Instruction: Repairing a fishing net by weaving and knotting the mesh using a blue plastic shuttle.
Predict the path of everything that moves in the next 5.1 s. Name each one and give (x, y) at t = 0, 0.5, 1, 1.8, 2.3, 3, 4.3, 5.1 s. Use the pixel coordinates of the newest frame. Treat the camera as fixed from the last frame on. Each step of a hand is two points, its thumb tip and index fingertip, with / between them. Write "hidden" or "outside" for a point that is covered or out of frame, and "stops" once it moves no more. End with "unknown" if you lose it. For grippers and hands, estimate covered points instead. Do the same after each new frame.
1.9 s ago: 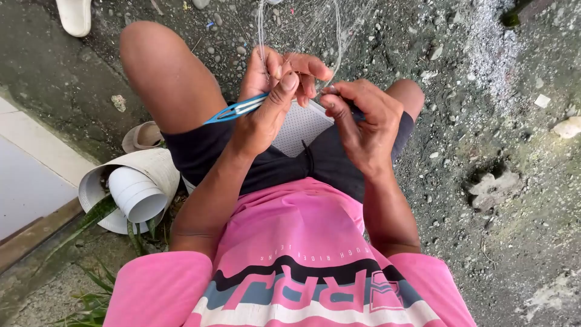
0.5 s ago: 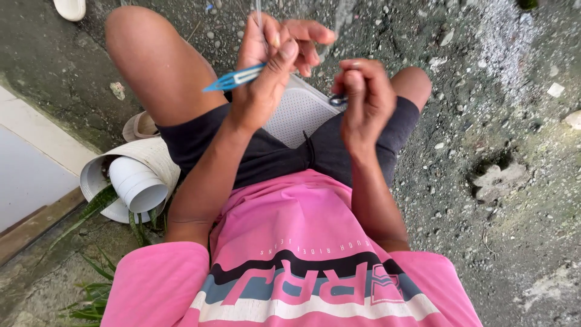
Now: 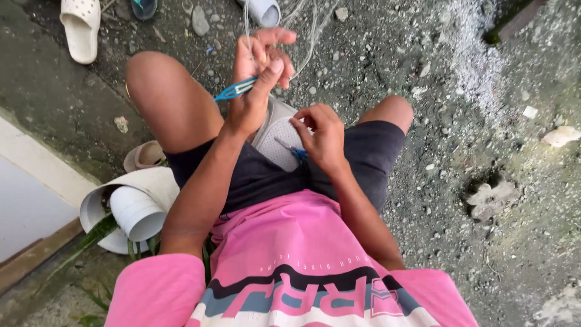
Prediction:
blue plastic netting shuttle: (241, 88) (205, 97) (213, 104) (236, 102) (202, 60) (311, 64) (380, 91) (389, 122)
small blue-handled scissors: (294, 151) (303, 135) (341, 75) (330, 75) (297, 155) stops
white nylon fishing net: (286, 20) (266, 15) (270, 22) (289, 27) outside outside (311, 4) (317, 39)
left hand: (278, 61)/(265, 64) (253, 64)/(238, 74) (263, 76)/(246, 82) (280, 74)/(262, 81) (246, 30)/(231, 41) (259, 53)/(192, 2) (294, 72)/(294, 66) (291, 62)/(299, 70)
right hand: (291, 118)/(296, 120) (306, 131)/(301, 133) (339, 79)/(331, 69) (325, 80)/(325, 75) (285, 122)/(292, 108) (296, 65)/(286, 59) (334, 75)/(339, 69) (366, 107)/(367, 106)

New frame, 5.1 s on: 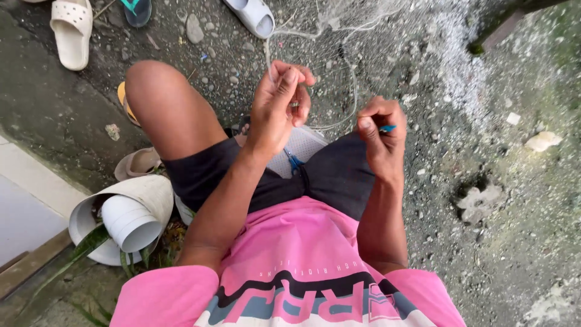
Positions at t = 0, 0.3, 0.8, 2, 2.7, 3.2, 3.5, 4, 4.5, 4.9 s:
blue plastic netting shuttle: (385, 129) (383, 133) (379, 141) (379, 135) (380, 102) (376, 103) (376, 102) (342, 110) (344, 122) (358, 111)
white nylon fishing net: (318, 50) (326, 62) (336, 78) (333, 84) (339, 62) (355, 56) (348, 56) (357, 45) (348, 50) (346, 57)
left hand: (292, 71)/(300, 78) (299, 82)/(321, 93) (326, 107)/(331, 108) (344, 127)/(343, 114) (337, 103)/(338, 100) (346, 109)/(347, 106) (342, 108)/(343, 107) (344, 96)/(346, 88) (345, 96)/(349, 91) (344, 101)/(343, 105)
right hand: (363, 114)/(364, 113) (362, 122)/(363, 120) (356, 132)/(355, 129) (357, 120)/(355, 117) (366, 101)/(376, 89) (372, 105)/(369, 97) (369, 102)/(371, 99) (317, 140)/(306, 122) (343, 117)/(377, 83) (348, 119)/(365, 100)

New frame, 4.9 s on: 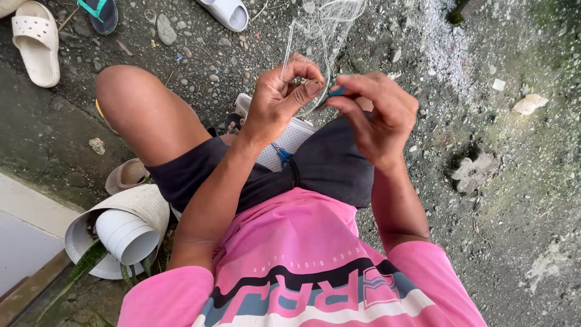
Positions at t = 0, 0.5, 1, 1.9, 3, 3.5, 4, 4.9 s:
blue plastic netting shuttle: (334, 94) (358, 118) (331, 133) (358, 81) (335, 83) (348, 89) (351, 195) (531, 148)
white nylon fishing net: (316, 38) (319, 44) (322, 49) (331, 43) (331, 42) (337, 36) (331, 40) (311, 56)
left hand: (320, 85)/(320, 89) (318, 91)/(322, 91) (326, 108)/(315, 99) (307, 65)/(311, 92) (306, 65)/(315, 88) (318, 71)/(325, 85) (323, 80)/(329, 92) (304, 91)/(303, 103)
right hand: (326, 102)/(339, 81) (348, 124)/(353, 111) (317, 152)/(312, 127) (364, 82)/(362, 80) (342, 81)/(340, 83) (340, 83)/(341, 66) (321, 200)/(334, 177) (542, 169)/(503, 147)

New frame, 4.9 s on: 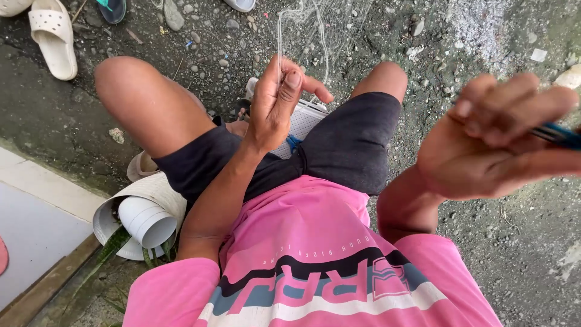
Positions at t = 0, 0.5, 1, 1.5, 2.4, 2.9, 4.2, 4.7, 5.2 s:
blue plastic netting shuttle: (556, 134) (334, 74) (315, 74) (332, 182) (371, 117) (366, 114) (469, 161) (370, 132) (357, 177)
white nylon fishing net: (304, 35) (307, 36) (311, 27) (301, 38) (345, 45) (355, 53) (339, 54) (330, 63) (325, 69)
left hand: (298, 74)/(299, 88) (313, 104)/(284, 96) (309, 90)/(277, 88) (298, 115)/(261, 105) (341, 139)/(320, 110) (335, 102)/(339, 105) (339, 112)/(300, 115) (333, 117)/(300, 125) (322, 120)/(288, 123)
right hand: (568, 160)/(521, 133) (338, 70)/(341, 65) (291, 95)/(295, 81) (322, 185)/(331, 169) (362, 107)/(366, 107) (359, 110)/(359, 109) (471, 172)/(468, 154) (349, 123)/(349, 124) (327, 150)/(316, 149)

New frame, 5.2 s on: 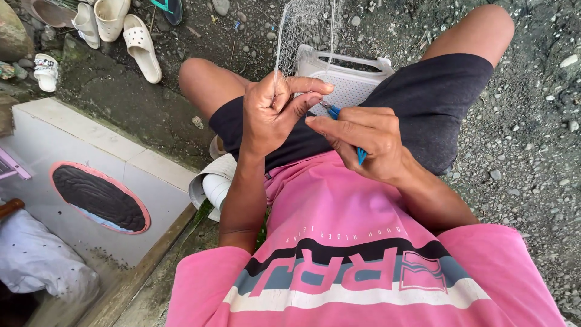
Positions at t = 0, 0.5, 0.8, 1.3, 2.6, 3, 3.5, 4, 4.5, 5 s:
blue plastic netting shuttle: (361, 154) (299, 193) (314, 68) (316, 66) (311, 50) (316, 133) (361, 68) (314, 158) (290, 85) (251, 92)
white nylon fishing net: (309, 32) (289, 31) (298, 34) outside outside (307, 5) outside (266, 3) (226, 24) (236, 1)
left hand: (316, 93)/(278, 103) (319, 96)/(284, 92) (288, 77)/(290, 102) (288, 72)/(304, 80) (286, 50)/(285, 76) (299, 80)/(288, 106) (316, 79)/(279, 111) (290, 86)/(255, 113) (263, 110)/(231, 113) (261, 105)/(233, 102)
right hand: (323, 127)/(310, 127) (311, 228)/(306, 176) (306, 60)/(334, 59) (291, 93)/(278, 63) (296, 103)/(286, 104) (309, 179)/(300, 185) (349, 90)/(352, 54) (293, 133)/(273, 123) (303, 84)/(297, 70) (276, 83)/(266, 81)

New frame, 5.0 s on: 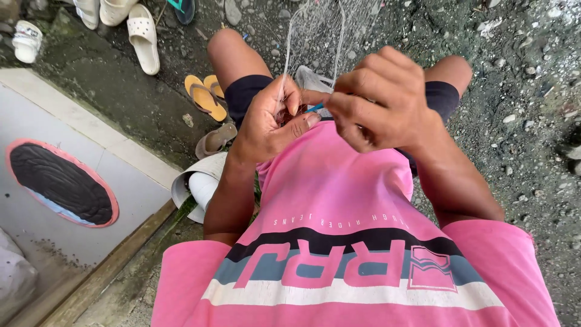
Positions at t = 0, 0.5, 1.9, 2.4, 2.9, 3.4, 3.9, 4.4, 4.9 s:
blue plastic netting shuttle: (320, 106) (314, 206) (344, 89) (319, 112) (406, 137) (358, 131) (366, 135) (348, 143) (354, 118)
white nylon fishing net: (316, 38) (307, 22) (316, 38) (332, 36) (316, 45) (325, 52) (323, 52) (308, 44) (303, 42)
left hand: (315, 116)/(291, 110) (315, 113)/(278, 108) (309, 79)/(304, 105) (329, 85)/(297, 104) (333, 98)/(295, 107) (330, 105)/(301, 118) (329, 104)/(296, 121) (283, 93)/(279, 104) (265, 83)/(269, 97)
right hand: (343, 104)/(330, 100) (291, 233)/(276, 243) (335, 85)/(338, 83) (324, 115)/(326, 103) (405, 134)/(392, 130) (339, 131)/(338, 121) (345, 122)/(332, 112) (348, 178)/(340, 108) (358, 124)/(348, 111)

